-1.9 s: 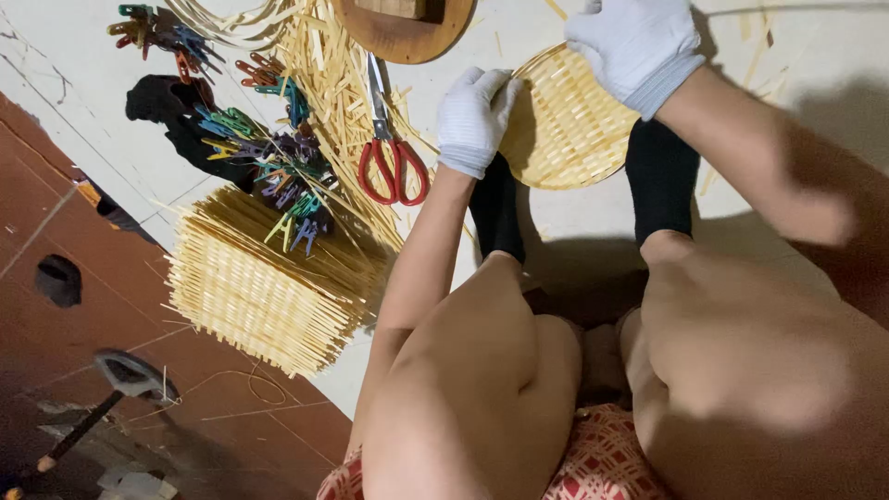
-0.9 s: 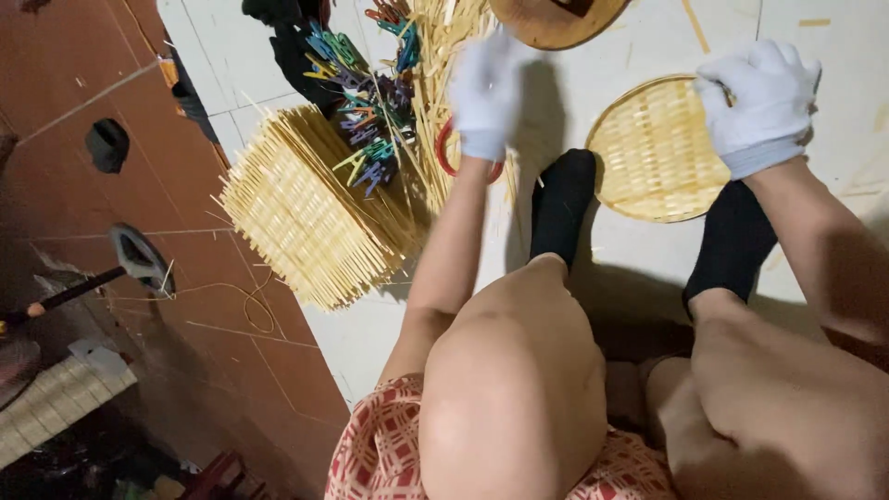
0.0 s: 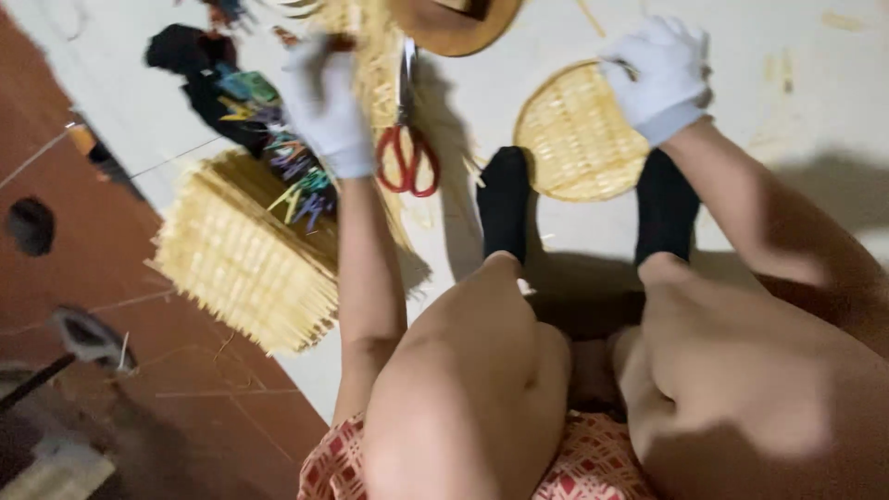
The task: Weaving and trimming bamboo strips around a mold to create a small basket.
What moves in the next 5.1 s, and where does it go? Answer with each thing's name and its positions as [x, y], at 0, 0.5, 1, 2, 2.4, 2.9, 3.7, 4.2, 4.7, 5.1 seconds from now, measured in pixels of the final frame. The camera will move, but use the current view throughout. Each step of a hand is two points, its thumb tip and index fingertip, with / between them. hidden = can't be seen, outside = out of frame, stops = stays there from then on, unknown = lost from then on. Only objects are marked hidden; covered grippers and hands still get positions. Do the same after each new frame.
round woven bamboo tray: [586, 131] [592, 126] [619, 77] [591, 105] [594, 103] [592, 104] [584, 113] [579, 104] [576, 79] [587, 114]
orange clothespin: [331, 46] hidden hidden [602, 180] [602, 180] [602, 180] [602, 180] [602, 180] [652, 105] hidden
left hand: [331, 58]/[320, 36] [588, 72]/[599, 44] [592, 4]/[587, 5] [529, 98]/[523, 64] [532, 66]/[531, 54] [520, 97]/[514, 74] [533, 80]/[540, 47] [554, 34]/[545, 35] [518, 45]/[519, 29] [514, 124]/[530, 61]
right hand: [617, 71]/[617, 71] [622, 68]/[614, 56] [692, 40]/[698, 19] [584, 49]/[593, 30] [585, 37]/[593, 27] [634, 30]/[632, 27] [612, 56]/[614, 43] [610, 43]/[618, 40] [627, 25]/[630, 24] [607, 61]/[613, 41]

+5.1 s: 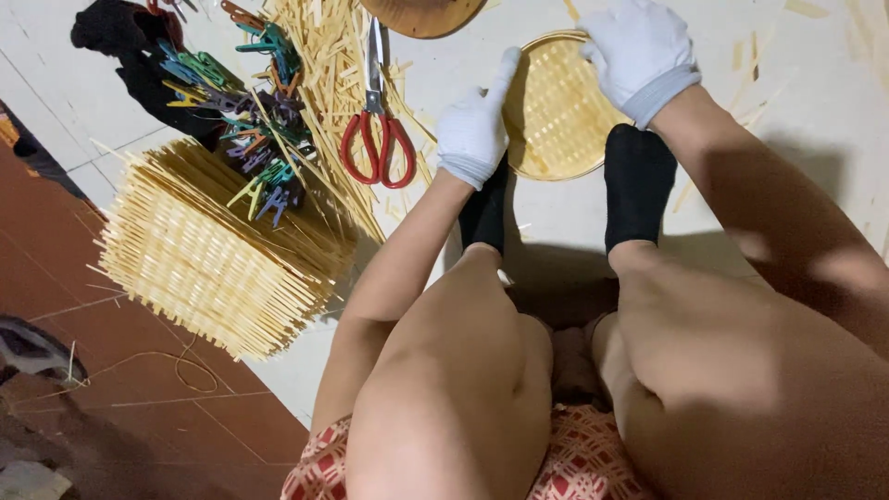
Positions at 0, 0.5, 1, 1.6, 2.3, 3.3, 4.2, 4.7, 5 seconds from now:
round woven bamboo tray: [564, 106] [561, 111] [563, 96] [568, 125] [562, 125] [563, 126] [562, 129] stops
right hand: [585, 50]/[591, 29] [580, 43]/[594, 31] [605, 38]/[627, 27] [588, 63]/[599, 59] [595, 104]/[633, 50] [584, 71]/[593, 67] [604, 79]/[607, 62] [603, 78]/[605, 84] [593, 71]/[599, 78]

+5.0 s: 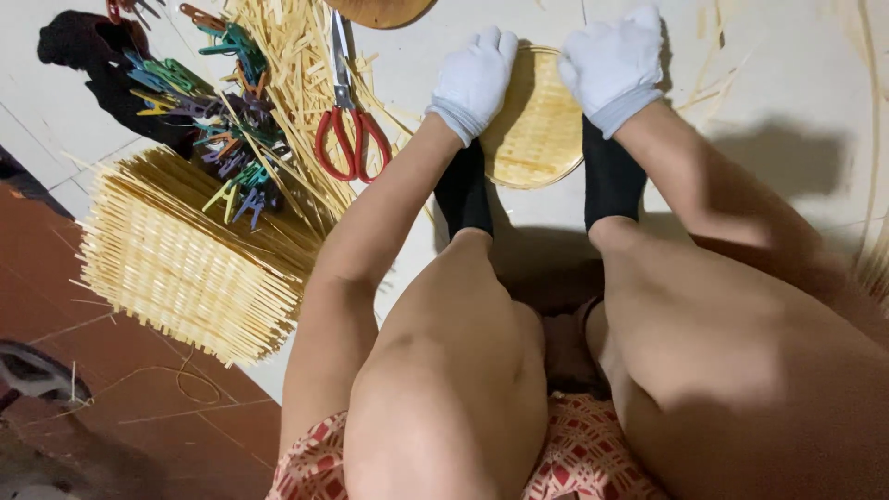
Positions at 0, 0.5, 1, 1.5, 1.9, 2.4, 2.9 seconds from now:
round woven bamboo tray: [538, 115] [540, 107] [537, 106] [558, 26] [571, 50] [551, 162] [541, 144]
orange clothespin: [604, 78] [607, 70] [559, 44] outside [639, 131] [592, 234] [581, 216]
left hand: [502, 60]/[506, 41] [517, 46]/[521, 30] [521, 50]/[521, 32] [456, 39]/[466, 41] [457, 64]/[462, 22] [463, 151]/[476, 106] [464, 141]/[466, 87]
right hand: [571, 56]/[577, 63] [579, 104]/[617, 55] [553, 61]/[566, 33] [633, 4]/outside [656, 102]/[648, 57] [614, 86]/[593, 75] [608, 63]/[586, 51]

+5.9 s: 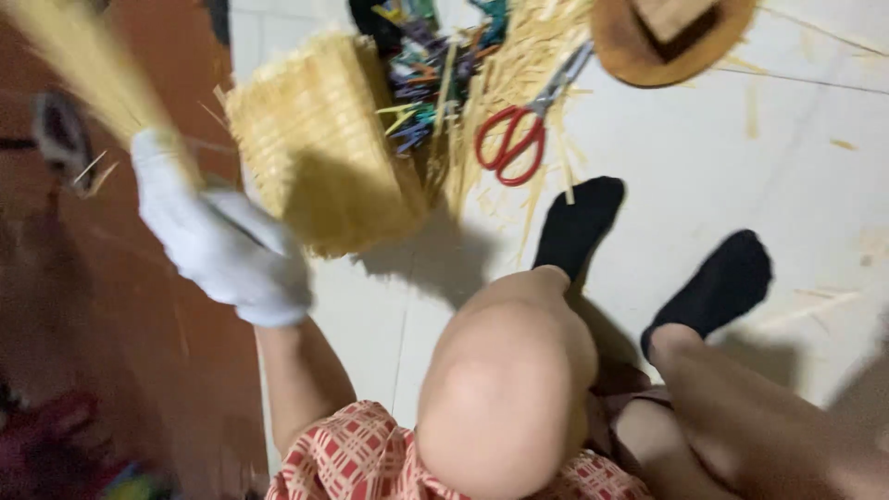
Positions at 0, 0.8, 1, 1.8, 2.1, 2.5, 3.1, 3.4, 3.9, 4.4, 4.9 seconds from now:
round wooden mold with block handle: [674, 17] [634, 27] outside [671, 200] [674, 200] [672, 206] [674, 203] [669, 199] [666, 202] [670, 201] [675, 201]
square woven bamboo mat: [90, 69] [824, 160] [772, 180] [654, 207] [652, 207] [651, 211] [654, 206] [661, 203] [682, 205] stops
left hand: [224, 178]/[215, 158] [650, 37]/outside outside [666, 234]/[711, 170] [669, 229]/[719, 166] [667, 236]/[716, 176] [670, 231]/[722, 172] [673, 228]/[721, 182] [623, 199]/[636, 150] [543, 206]/[543, 207] [556, 191]/[552, 192]

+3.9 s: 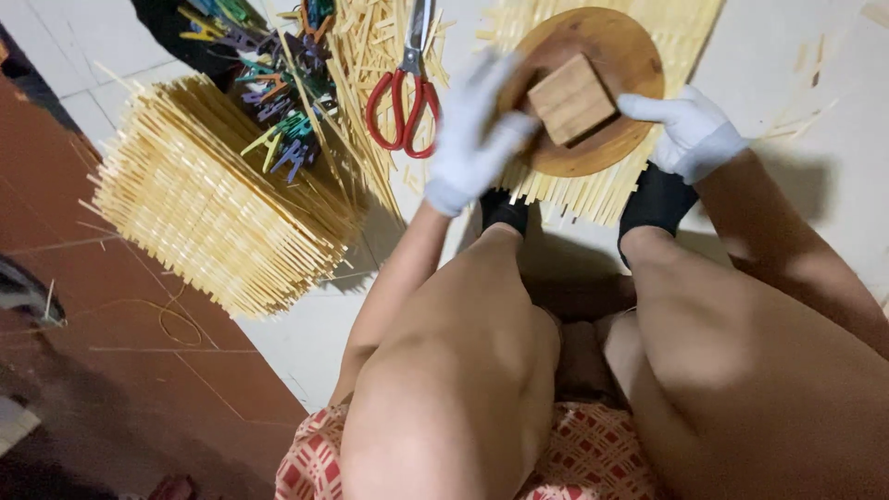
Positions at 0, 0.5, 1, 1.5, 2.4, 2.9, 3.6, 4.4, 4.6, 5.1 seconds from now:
round wooden mold with block handle: [579, 93] [579, 89] [583, 89] [574, 87] [681, 18] hidden hidden hidden hidden hidden
square woven bamboo mat: [590, 94] [581, 91] [587, 93] [580, 87] outside [577, 49] [591, 28] [593, 11] stops
thin loose bamboo strip: hidden hidden hidden [448, 91] [364, 124] [314, 143] [362, 85] stops
left hand: [519, 124]/[507, 66] [457, 157]/[460, 155] [466, 132]/[464, 135] [426, 94]/[423, 94] [398, 181]/[361, 176] [368, 212]/[374, 194] [547, 32]/outside [556, 0]/outside outside [553, 6]/outside
right hand: [637, 109]/[616, 95] [636, 102]/[624, 102] [635, 97]/[617, 80] [627, 111]/[612, 91] [756, 129]/[722, 119] [627, 83]/[578, 88] [612, 67]/[592, 59] [616, 40]/outside [616, 39]/outside [617, 37]/outside

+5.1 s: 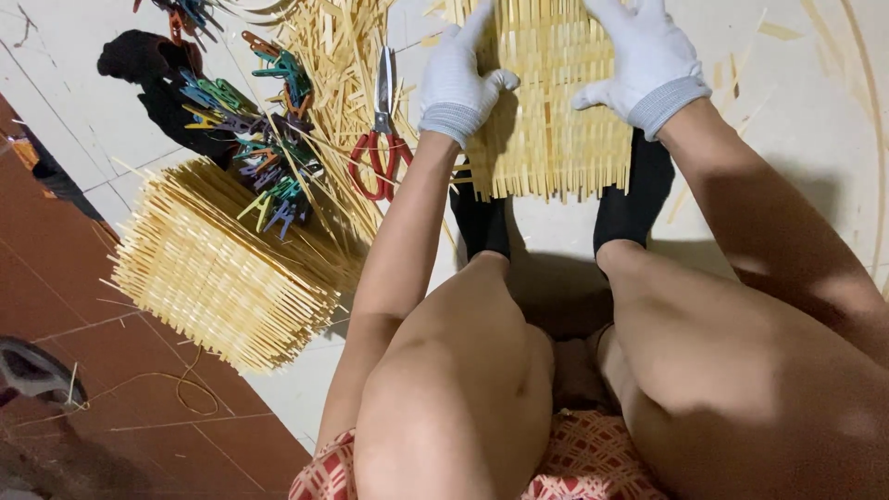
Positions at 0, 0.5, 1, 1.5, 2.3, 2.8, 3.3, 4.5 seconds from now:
left hand: [514, 84]/[493, 9] [517, 82]/[480, 15] [513, 78]/[472, 14] [487, 169]/[526, 84] [530, 170]/[542, 96] [555, 168]/[560, 109] [554, 172]/[557, 110] [497, 119]/[498, 79]
right hand: [572, 106]/outside [573, 106]/[605, 2] [572, 111]/[599, 11] [583, 170]/[580, 85] [564, 179]/[576, 86] [572, 151]/[574, 101] [502, 52]/[543, 28] [607, 96]/[647, 70]

